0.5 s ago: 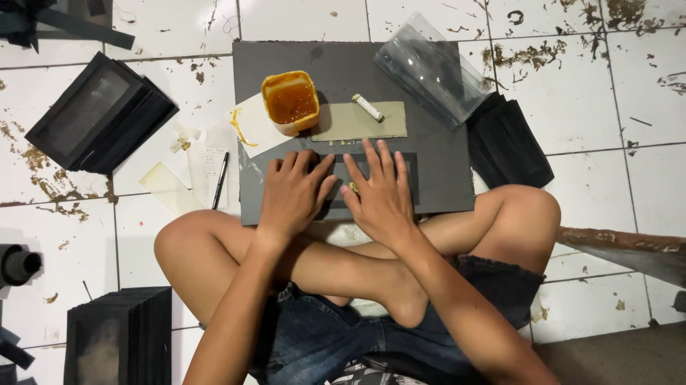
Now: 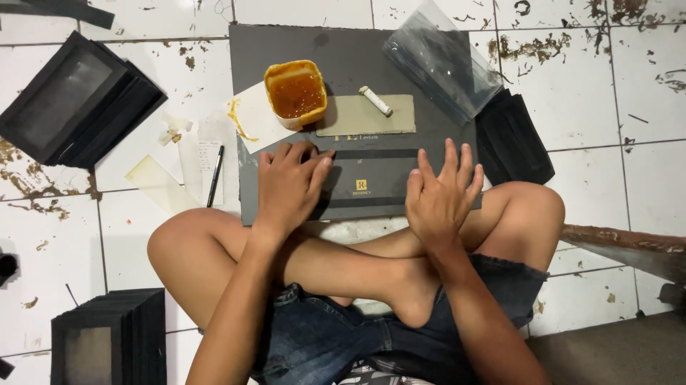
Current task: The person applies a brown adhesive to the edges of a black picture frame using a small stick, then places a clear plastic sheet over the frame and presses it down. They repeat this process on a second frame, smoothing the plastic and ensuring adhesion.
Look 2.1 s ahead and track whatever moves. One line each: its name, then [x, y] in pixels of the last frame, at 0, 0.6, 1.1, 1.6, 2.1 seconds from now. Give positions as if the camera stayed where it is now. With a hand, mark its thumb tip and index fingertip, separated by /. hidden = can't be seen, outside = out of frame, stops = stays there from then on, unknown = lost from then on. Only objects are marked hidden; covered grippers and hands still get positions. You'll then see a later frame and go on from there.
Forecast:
left hand: [330, 160]/[335, 159] [315, 148]/[311, 148] [319, 187]/[322, 156] [326, 190]/[330, 160] [419, 157]/[418, 155]
right hand: [415, 171]/[419, 153] [330, 197]/[315, 176] [329, 226]/[321, 193] [434, 226]/[431, 198] [434, 193]/[421, 169]

